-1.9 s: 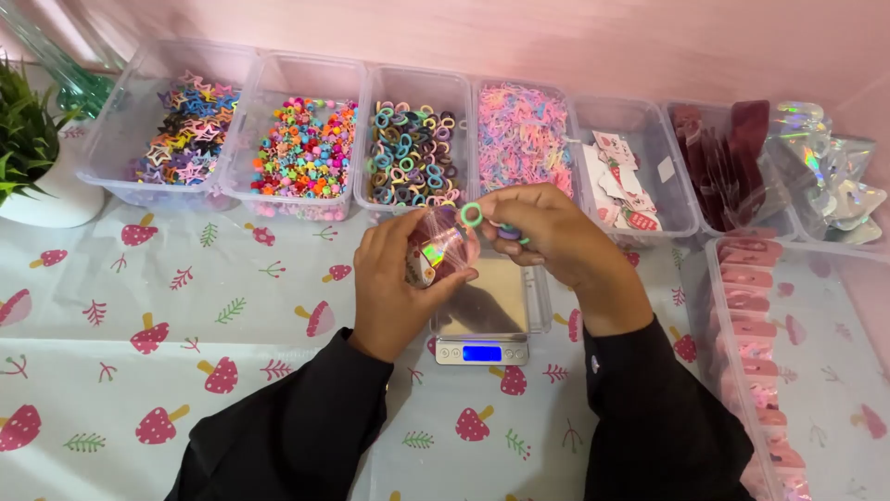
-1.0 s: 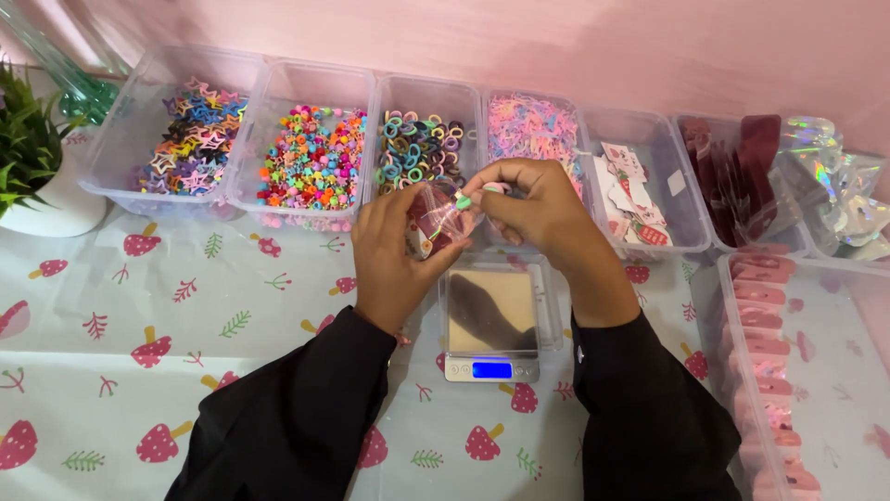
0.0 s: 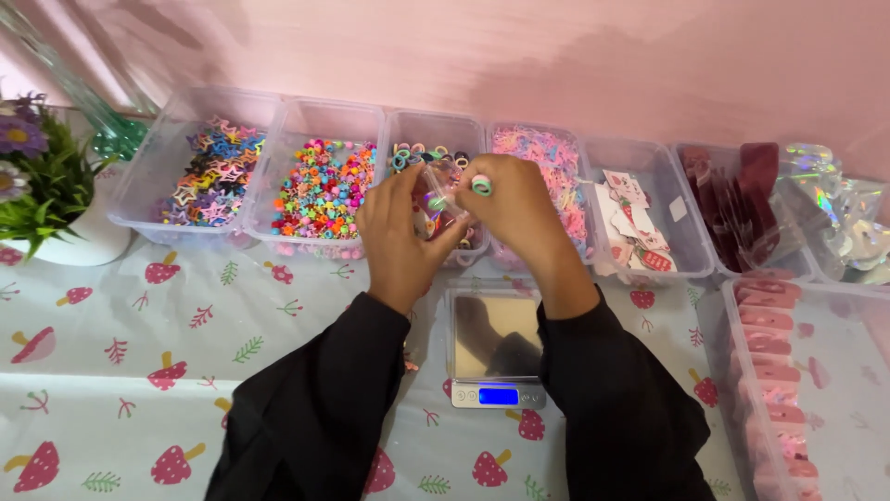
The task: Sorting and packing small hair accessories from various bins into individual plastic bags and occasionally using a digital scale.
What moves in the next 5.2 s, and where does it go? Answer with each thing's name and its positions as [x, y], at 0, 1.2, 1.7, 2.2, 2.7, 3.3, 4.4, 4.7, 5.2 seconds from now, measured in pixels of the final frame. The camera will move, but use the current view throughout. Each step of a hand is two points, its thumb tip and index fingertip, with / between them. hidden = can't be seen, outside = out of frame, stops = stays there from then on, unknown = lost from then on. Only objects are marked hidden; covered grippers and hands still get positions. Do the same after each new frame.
pink holographic zip pouch: [438, 203] [435, 222] [439, 221] [454, 234] [461, 238] [456, 236] [447, 230] stops
bunch of green and purple hair ties: [480, 186] [459, 225] [491, 213] [484, 211] [475, 233] [472, 232] [455, 236] [505, 205] [514, 222]
left hand: [470, 219]/[421, 167] [461, 237]/[420, 190] [466, 237]/[418, 189] [482, 252]/[440, 203] [486, 255]/[447, 205] [490, 252]/[443, 202] [479, 248]/[430, 198] [462, 235]/[425, 199] [477, 249]/[417, 201]
right hand: [458, 194]/[460, 194] [458, 240]/[448, 236] [468, 224]/[468, 210] [474, 217]/[471, 206] [464, 211]/[475, 220] [469, 213]/[475, 209] [453, 219]/[449, 211] [496, 188]/[476, 174] [478, 184]/[480, 186]

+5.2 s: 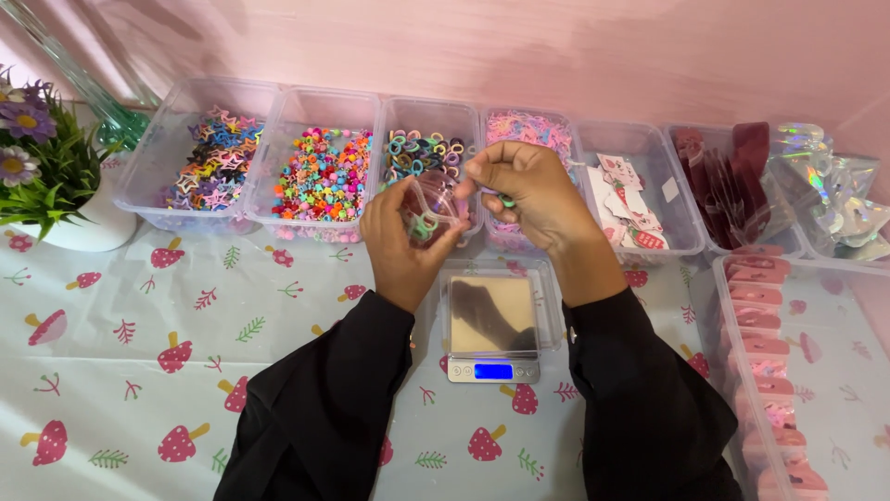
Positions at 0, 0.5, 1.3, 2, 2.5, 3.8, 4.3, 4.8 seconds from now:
pink holographic zip pouch: [432, 207] [438, 211] [433, 207] [433, 209] [428, 214] [347, 178] [362, 180] [355, 178]
bunch of green and purple hair ties: [503, 199] [495, 206] [491, 193] [455, 187] [442, 192] [348, 200] [360, 203] [353, 199]
left hand: [469, 228]/[409, 181] [472, 229]/[416, 182] [462, 222]/[410, 179] [466, 226]/[418, 182] [463, 226]/[415, 185] [383, 184]/[323, 159] [396, 191]/[337, 161] [390, 188]/[330, 160]
right hand: [467, 163]/[470, 164] [475, 180]/[465, 167] [480, 181]/[470, 157] [445, 171]/[447, 149] [447, 185]/[426, 152] [436, 189]/[421, 182] [445, 172]/[430, 182] [425, 204]/[419, 199]

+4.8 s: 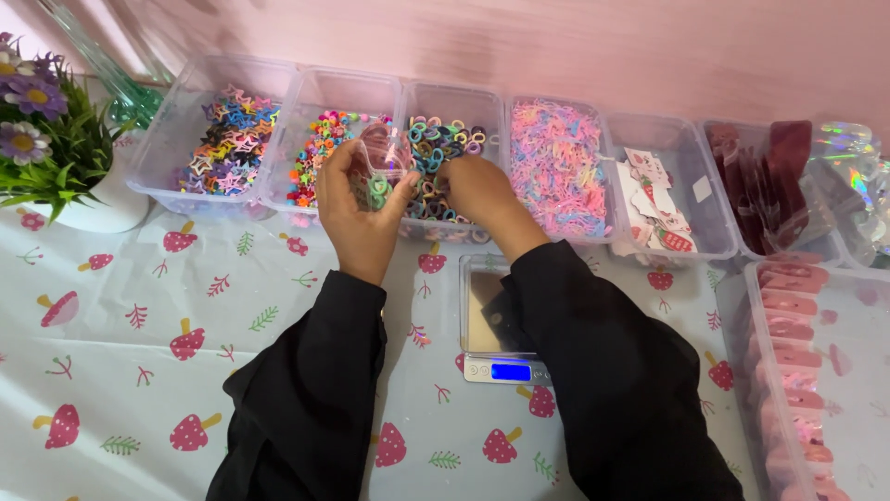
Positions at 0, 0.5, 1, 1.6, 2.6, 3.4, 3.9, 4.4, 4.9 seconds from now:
pink holographic zip pouch: [381, 166] [387, 167] [434, 180] [450, 196] [457, 194] [456, 194] [454, 193] [436, 179] [439, 180]
bunch of green and purple hair ties: [378, 188] [383, 188] [421, 200] [446, 212] [442, 211] [448, 212] [445, 211] [424, 206] [428, 205]
bunch of yellow, purple and blue hair ties: hidden [468, 170] [506, 150] [468, 173] [469, 184] [472, 175] [462, 186] [431, 184] [431, 189]
left hand: [417, 178]/[357, 147] [422, 174]/[361, 144] [465, 199]/[414, 152] [487, 217]/[447, 166] [488, 213]/[439, 164] [488, 213]/[444, 163] [490, 214]/[442, 162] [469, 195]/[413, 155] [472, 200]/[412, 155]
right hand: [447, 194]/[440, 188] [463, 162]/[455, 164] [498, 143]/[493, 138] [470, 181]/[467, 183] [470, 160]/[465, 153] [483, 171]/[444, 132] [487, 185]/[441, 124] [485, 137]/[466, 109] [448, 196]/[447, 159]

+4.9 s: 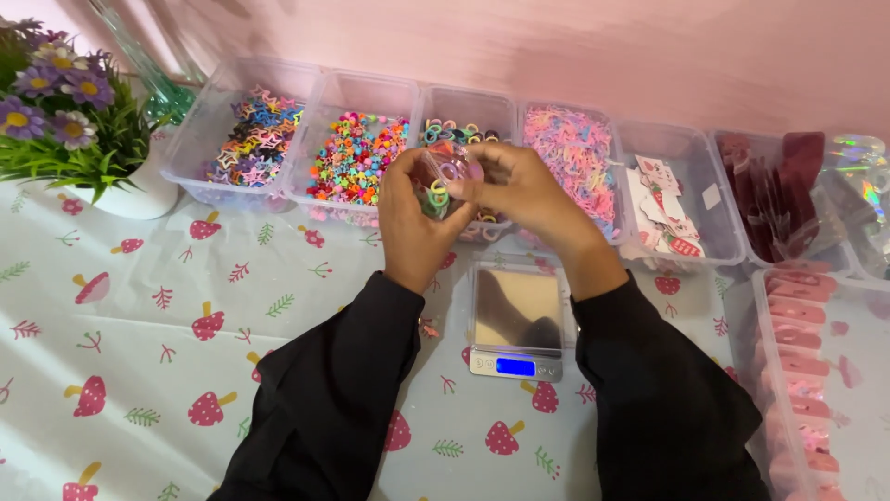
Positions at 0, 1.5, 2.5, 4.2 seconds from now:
pink holographic zip pouch: [448, 178] [548, 283] [529, 285] [820, 298]
bunch of green and purple hair ties: [437, 202] [533, 295] [517, 292] [802, 305]
bunch of yellow, purple and blue hair ties: [439, 186] [548, 277] [531, 275] hidden
left hand: [478, 199]/[423, 153] [542, 255]/[541, 252] [514, 251]/[531, 262] [358, 256]/[358, 198]
right hand: [455, 193]/[456, 158] [567, 264]/[570, 244] [551, 266]/[543, 255] [847, 307]/[874, 283]

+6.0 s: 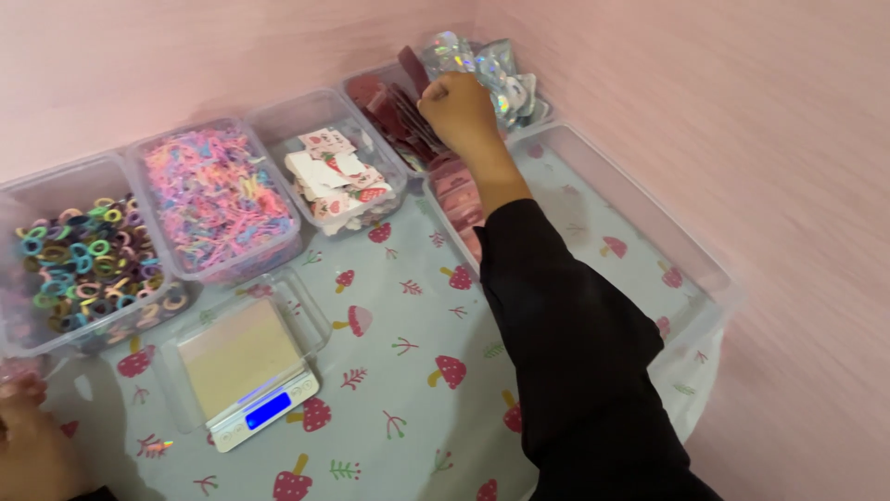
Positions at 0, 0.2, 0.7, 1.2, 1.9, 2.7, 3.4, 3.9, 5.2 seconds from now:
pink holographic zip pouch: hidden hidden [392, 104] [268, 123] [104, 268] [122, 274] [109, 285] [95, 278] [103, 278]
left hand: [11, 394]/[35, 376] [10, 390]/[33, 384] [28, 387]/[43, 389] [18, 377]/[32, 366] [87, 289]/[63, 273] [159, 300]/[92, 274] [162, 293]/[73, 247] [139, 290]/[46, 240] [162, 295]/[70, 240]
right hand: [434, 104]/[425, 109] [421, 117]/[410, 117] [396, 136]/[384, 139] [291, 102]/[270, 94] [116, 244]/[100, 231] [138, 257]/[87, 223] [246, 169]/[228, 144] [324, 203]/[326, 173] [155, 221]/[159, 205]

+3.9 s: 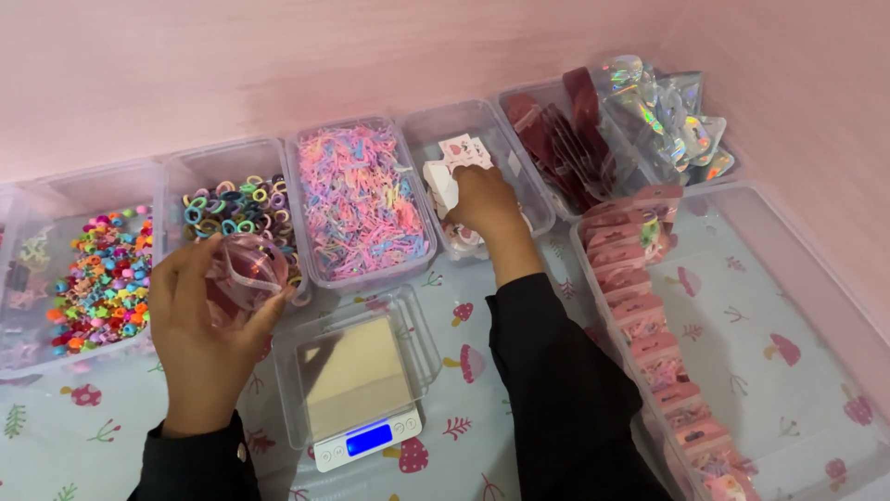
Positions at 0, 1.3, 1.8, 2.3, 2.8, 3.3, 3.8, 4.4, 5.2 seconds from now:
pink holographic zip pouch: [246, 278] [255, 285] [276, 285] [290, 294] [278, 284] [230, 284] [39, 371] [98, 348] [184, 349]
small white printed card: hidden [301, 244] [333, 281] [306, 280] [278, 298] [242, 304] [37, 393] [96, 377] [178, 379]
bunch of peach and blue hair ties: hidden hidden hidden hidden hidden hidden hidden [238, 240] [234, 284]
left hand: [278, 295]/[215, 237] [299, 309]/[237, 246] [307, 321]/[262, 249] [326, 321]/[278, 254] [313, 306]/[252, 251] [278, 290]/[195, 245] [113, 345]/outside [150, 342]/[27, 333] [228, 359]/[129, 326]
right hand: [449, 222]/[456, 190] [314, 240]/[318, 221] [325, 267]/[311, 215] [315, 265]/[306, 204] [285, 272]/[268, 221] [259, 295]/[237, 235] [263, 248]/[243, 221] [240, 257]/[231, 241] [229, 283]/[224, 268]

